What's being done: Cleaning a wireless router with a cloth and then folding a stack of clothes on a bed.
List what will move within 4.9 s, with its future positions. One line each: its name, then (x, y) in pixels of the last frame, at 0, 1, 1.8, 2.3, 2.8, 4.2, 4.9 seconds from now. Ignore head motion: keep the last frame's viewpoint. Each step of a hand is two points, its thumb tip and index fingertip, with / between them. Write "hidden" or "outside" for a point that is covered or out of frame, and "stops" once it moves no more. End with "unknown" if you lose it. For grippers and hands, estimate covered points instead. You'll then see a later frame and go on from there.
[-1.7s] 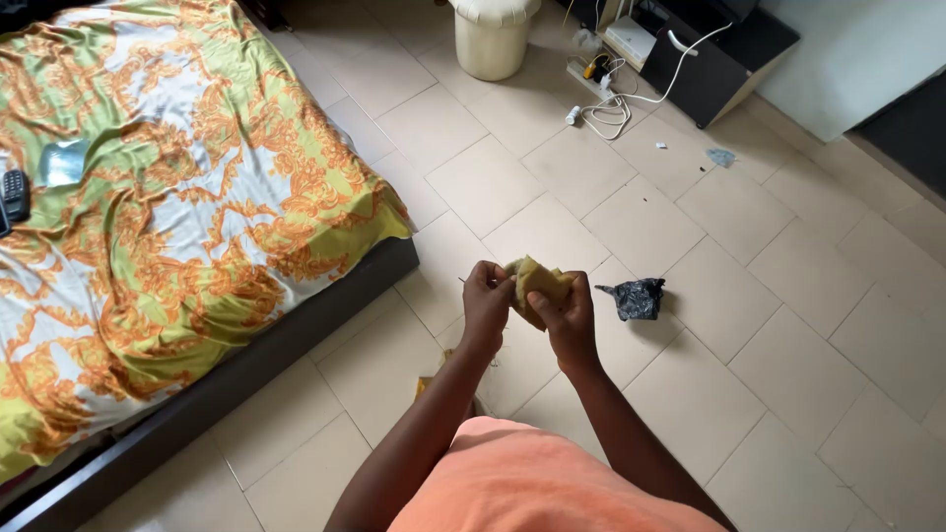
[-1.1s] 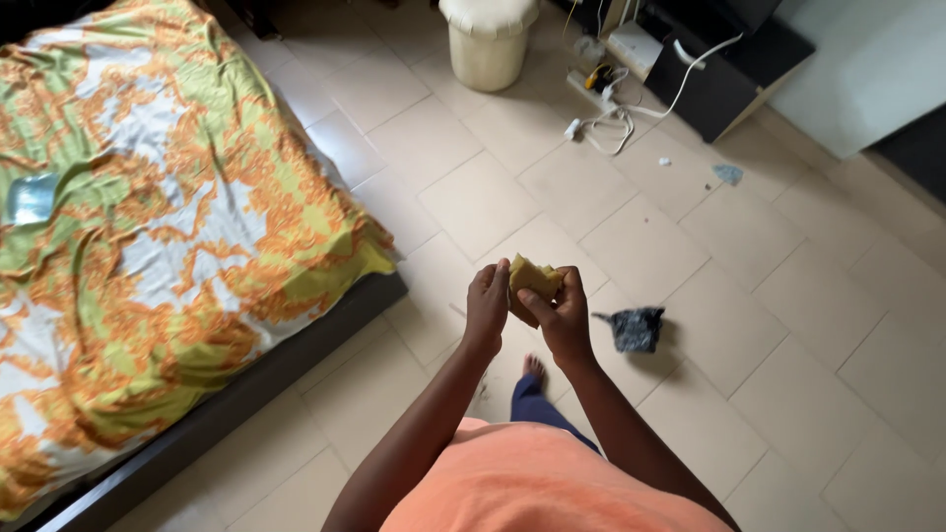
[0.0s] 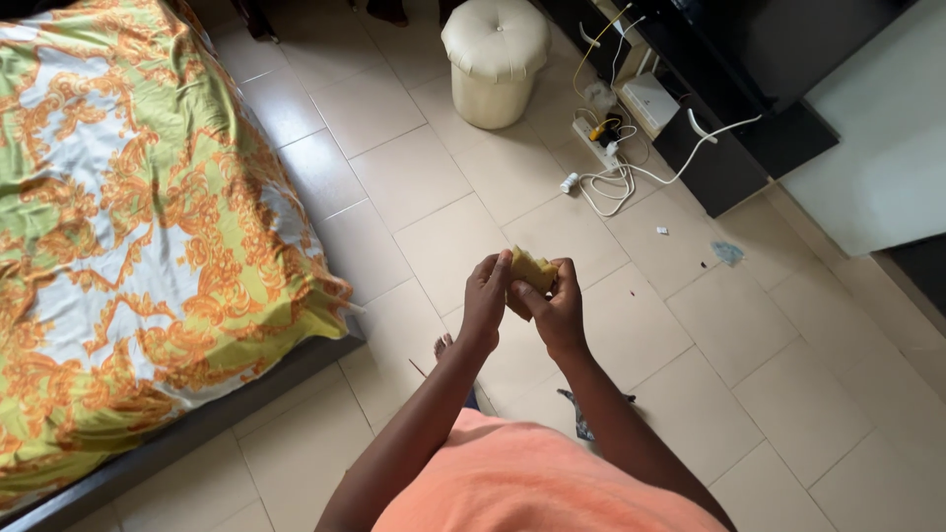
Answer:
yellow cloth: (531, 273) (432, 120) (422, 30) (398, 4) outside outside outside
left hand: (505, 253)/(518, 258) (406, 108)/(423, 122) (394, 24)/(411, 37) outside/(387, 14) outside outside outside
right hand: (519, 284)/(539, 271) (424, 131)/(441, 118) (418, 37)/(429, 24) (392, 8)/outside outside outside outside

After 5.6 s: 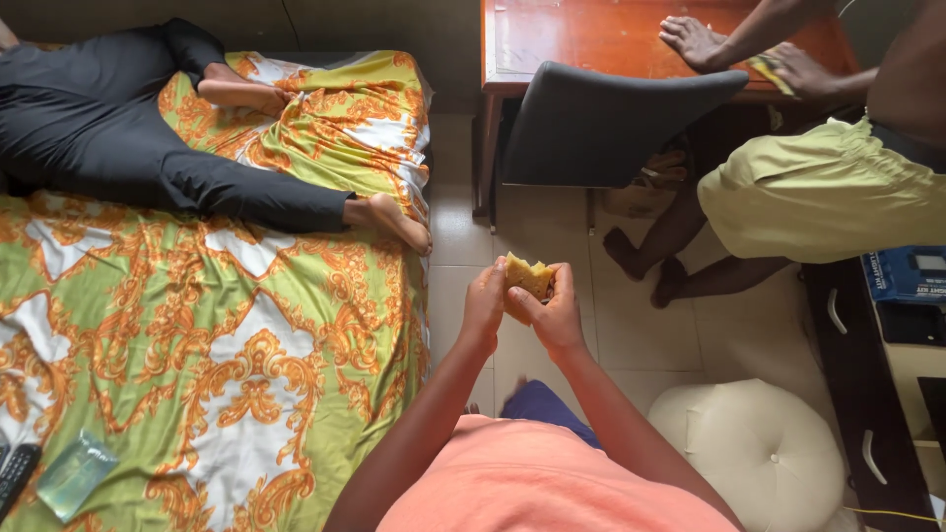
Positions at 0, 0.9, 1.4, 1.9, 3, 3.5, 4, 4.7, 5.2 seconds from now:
yellow cloth: (528, 279) (571, 119) (573, 74) (551, 1) (595, 12) (598, 4) outside (582, 15) (551, 26)
left hand: (498, 260)/(515, 268) (561, 111)/(546, 112) (564, 78)/(556, 79) (539, 4)/(531, 3) (583, 6)/(577, 11) outside/(580, 5) outside (564, 12)/(563, 6) outside
right hand: (514, 290)/(537, 276) (575, 122)/(585, 110) (578, 73)/(590, 58) (560, 2)/outside (635, 4)/outside outside/(665, 4) outside (646, 9)/(642, 12) (607, 4)/(603, 8)

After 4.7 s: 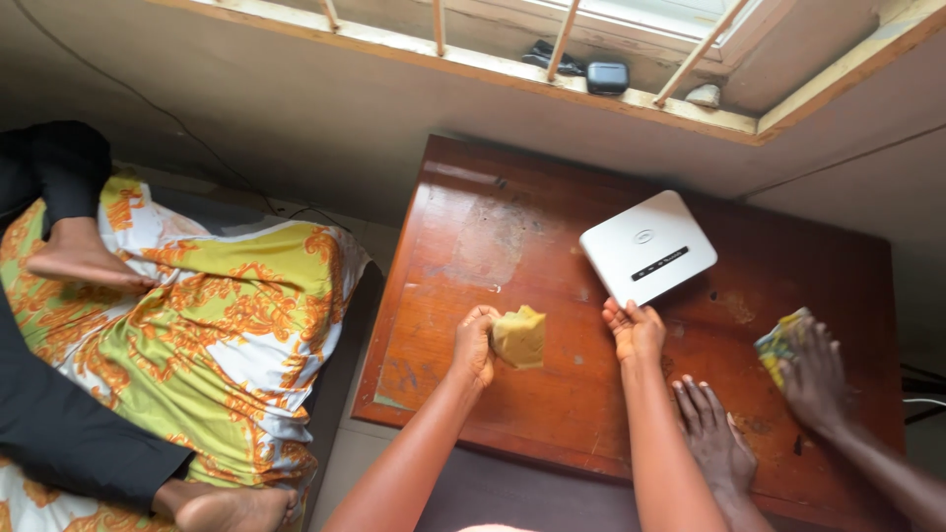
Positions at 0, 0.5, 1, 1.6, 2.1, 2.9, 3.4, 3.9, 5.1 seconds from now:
yellow cloth: (519, 337) (446, 393) (331, 526) outside outside outside outside outside outside
white MTN wireless router: (647, 248) (519, 289) (338, 416) outside outside outside outside outside outside
left hand: (496, 322)/(496, 315) (412, 330)/(431, 326) (327, 440)/(346, 406) outside/(188, 489) outside/(163, 518) outside outside outside outside
right hand: (631, 300)/(627, 297) (549, 350)/(546, 346) (442, 430)/(439, 419) outside outside outside outside outside outside

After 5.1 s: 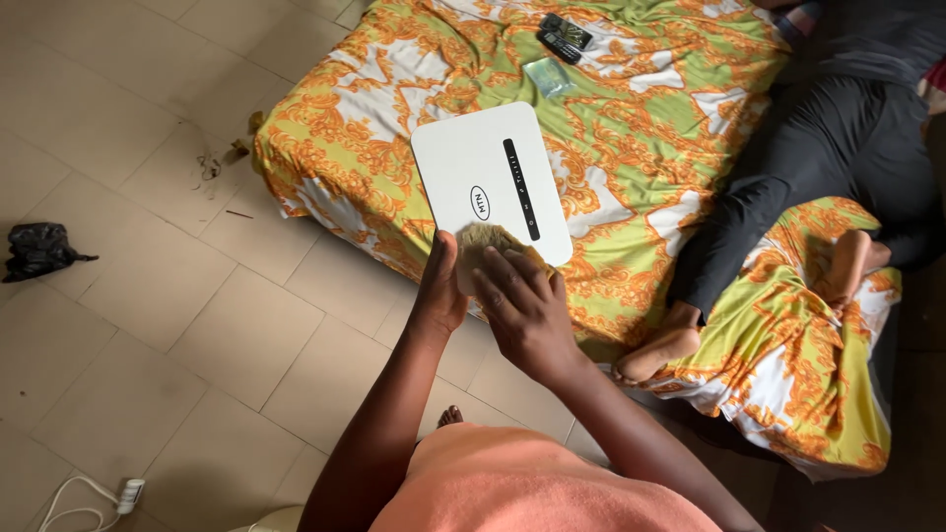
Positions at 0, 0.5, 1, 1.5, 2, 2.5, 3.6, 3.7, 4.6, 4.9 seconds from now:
yellow cloth: (491, 248) (538, 196) (470, 156) (450, 104) (434, 103) (374, 41) (89, 134) (77, 136) outside outside
white MTN wireless router: (491, 189) (443, 197) (468, 159) (478, 118) (448, 104) (371, 122) (86, 148) (72, 150) outside outside
left hand: (439, 239)/(476, 228) (397, 234)/(405, 208) (456, 213)/(432, 172) (465, 187)/(451, 147) (441, 177)/(429, 163) (376, 172)/(348, 121) (121, 190)/(72, 170) (107, 190)/(64, 174) (9, 68)/outside outside
right hand: (488, 302)/(479, 270) (535, 231)/(527, 213) (494, 189)/(477, 167) (474, 149)/(453, 132) (464, 141)/(437, 137) (386, 70)/(367, 32) (126, 172)/(75, 130) (119, 170)/(67, 138) (56, 5)/outside outside

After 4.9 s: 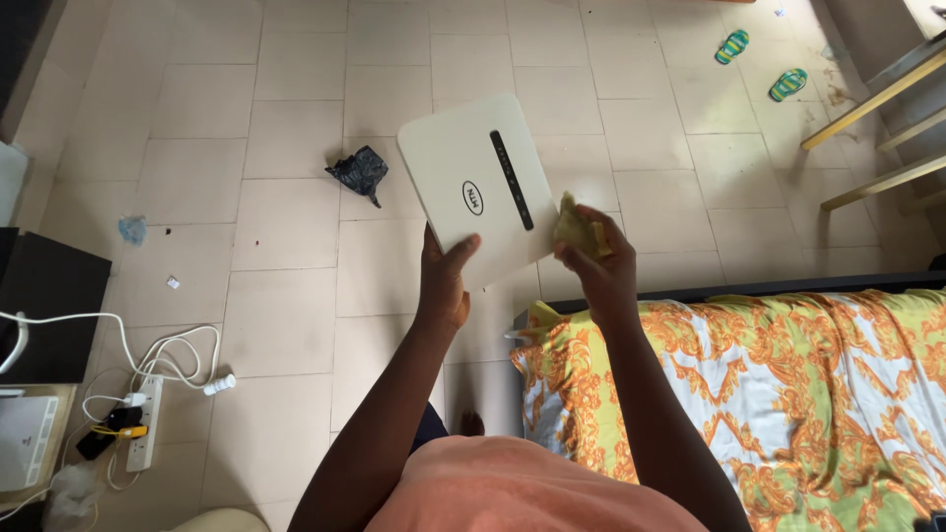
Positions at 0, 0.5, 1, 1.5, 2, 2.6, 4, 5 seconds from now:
yellow cloth: (575, 231) (482, 139) (384, 95) outside outside outside outside outside
white MTN wireless router: (480, 189) (413, 61) outside outside outside outside outside outside
left hand: (476, 240)/(453, 207) (401, 96)/(393, 92) (354, 30)/(350, 22) (383, 45)/(370, 12) outside outside outside outside
right hand: (561, 247)/(574, 210) (471, 133)/(494, 123) (370, 107)/(388, 82) (417, 28)/outside outside outside outside outside

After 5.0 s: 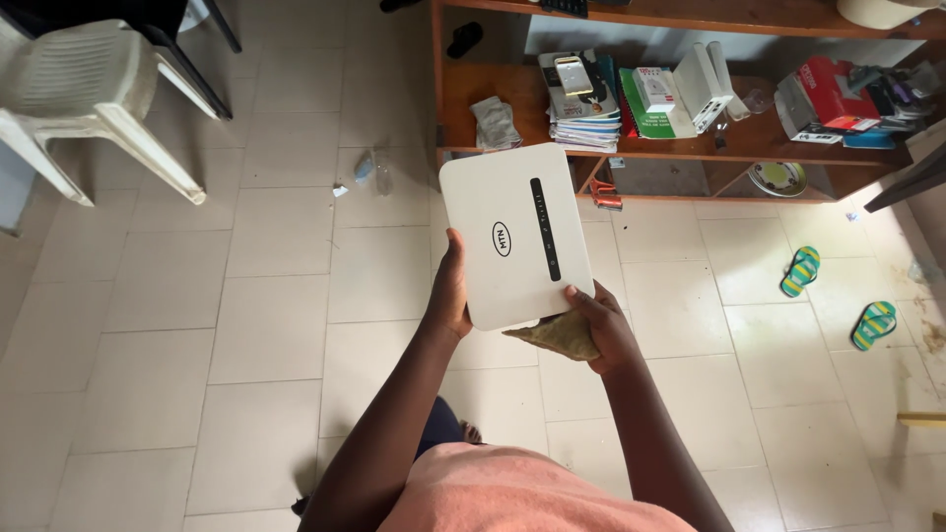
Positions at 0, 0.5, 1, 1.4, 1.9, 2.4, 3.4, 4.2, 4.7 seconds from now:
yellow cloth: (560, 335) (571, 242) (557, 156) (567, 118) (611, 68) (620, 44) (594, 19) (625, 12) hidden
white MTN wireless router: (516, 236) (542, 148) (543, 67) (555, 41) outside outside outside outside outside
left hand: (449, 231)/(487, 221) (487, 128)/(520, 136) (493, 38)/(521, 63) (510, 15)/(534, 42) outside/(567, 1) outside outside (558, 7)/(555, 6) (557, 11)/(553, 10)
right hand: (571, 285)/(560, 278) (586, 196)/(576, 196) (579, 116)/(568, 124) (586, 80)/(575, 85) (626, 30)/(617, 38) (637, 9)/(630, 15) outside/(602, 1) (621, 10)/outside (637, 5)/outside

